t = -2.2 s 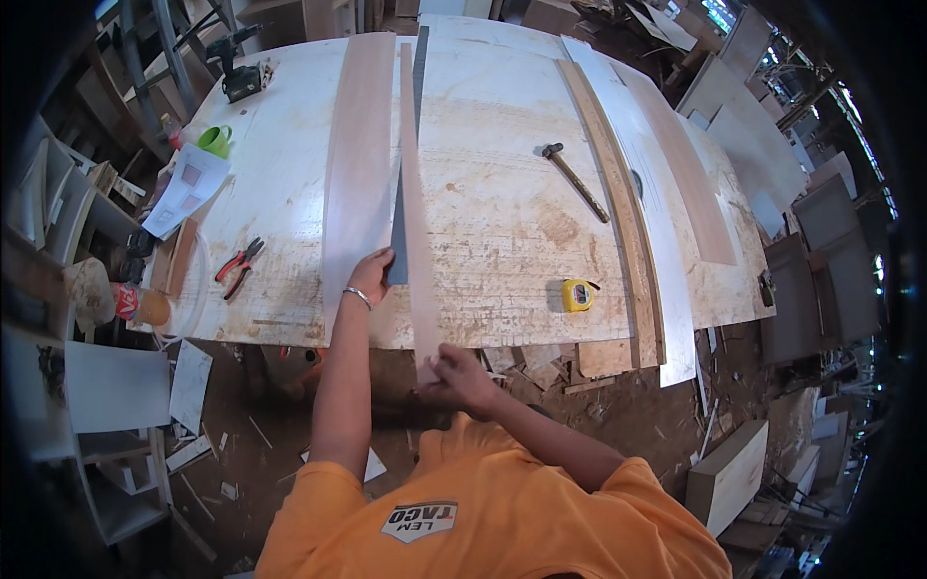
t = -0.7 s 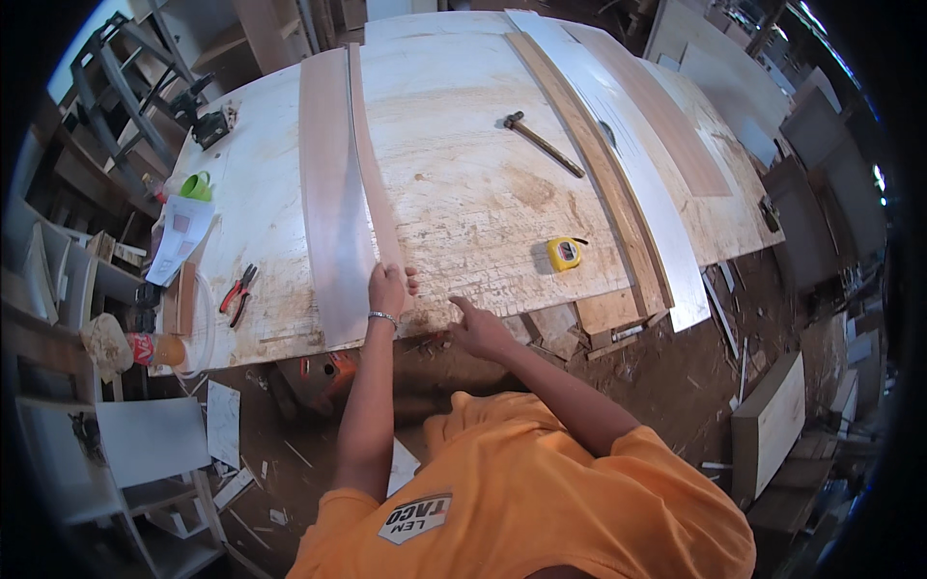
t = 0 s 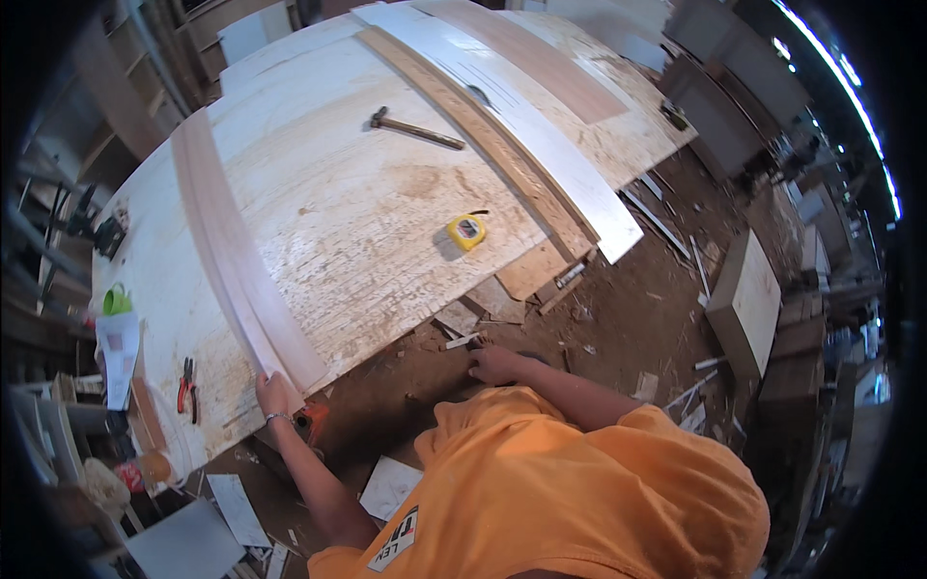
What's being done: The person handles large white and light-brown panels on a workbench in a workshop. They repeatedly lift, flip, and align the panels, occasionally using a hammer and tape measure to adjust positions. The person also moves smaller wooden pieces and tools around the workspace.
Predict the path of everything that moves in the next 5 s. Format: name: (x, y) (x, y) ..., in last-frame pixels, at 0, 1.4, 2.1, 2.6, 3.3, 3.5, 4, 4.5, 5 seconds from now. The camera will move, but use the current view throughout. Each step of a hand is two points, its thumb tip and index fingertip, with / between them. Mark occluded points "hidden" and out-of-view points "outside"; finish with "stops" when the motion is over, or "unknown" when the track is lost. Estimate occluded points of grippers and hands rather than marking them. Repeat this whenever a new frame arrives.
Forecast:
narrow light-brown laminate strip: (220, 268) (215, 236) stops
wide light-brown laminate panel: (539, 55) (539, 55) (539, 55) (539, 55) (548, 59) (563, 72) (578, 91) stops
yellow tape measure: (466, 232) (466, 232) (466, 232) (466, 232) (466, 232) (466, 232) (466, 232) (402, 261) (602, 237)
left hand: (275, 373)/(270, 369) (585, 216)/(582, 216) (597, 146)/(580, 132) (588, 133)/(573, 126) (618, 183)/(609, 179) (596, 226)/(592, 222) (515, 223)/(502, 224) (427, 240)/(394, 248) (609, 237)/(593, 245)
right hand: (472, 370)/(473, 361) (610, 343)/(603, 343) (669, 287)/(665, 287) (638, 135)/(636, 128) (622, 117)/(623, 109) (630, 137)/(632, 127) (669, 221)/(667, 220) (693, 272)/(692, 276) (689, 267)/(683, 269)

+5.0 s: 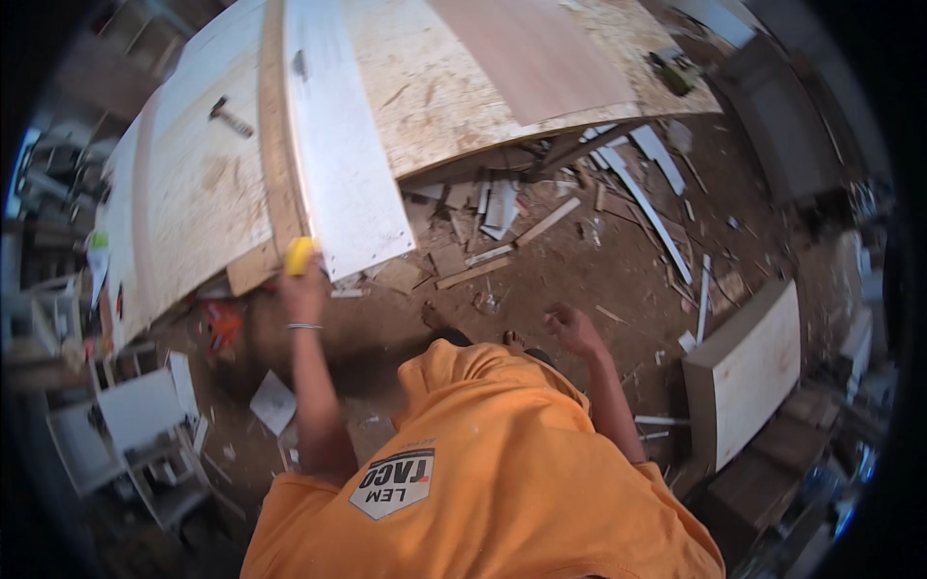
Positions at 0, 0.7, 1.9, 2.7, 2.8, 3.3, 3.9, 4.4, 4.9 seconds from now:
yellow tape measure: (300, 256) (519, 393) (308, 422) (223, 344) (220, 335) (185, 263) (189, 253) (176, 269) hidden
left hand: (317, 256)/(308, 260) (511, 393)/(500, 380) (277, 440)/(287, 441) (215, 334)/(238, 324) (214, 324)/(236, 321) (196, 266)/(182, 249) (198, 257)/(184, 243) (222, 382)/(223, 379) (269, 435)/(276, 436)
right hand: (548, 317)/(549, 313) (514, 375)/(498, 374) (311, 426)/(317, 411) (216, 348)/(215, 328) (215, 331)/(216, 311) (262, 317)/(270, 305) (223, 313)/(227, 303) (200, 322)/(204, 318) (167, 387)/(170, 386)

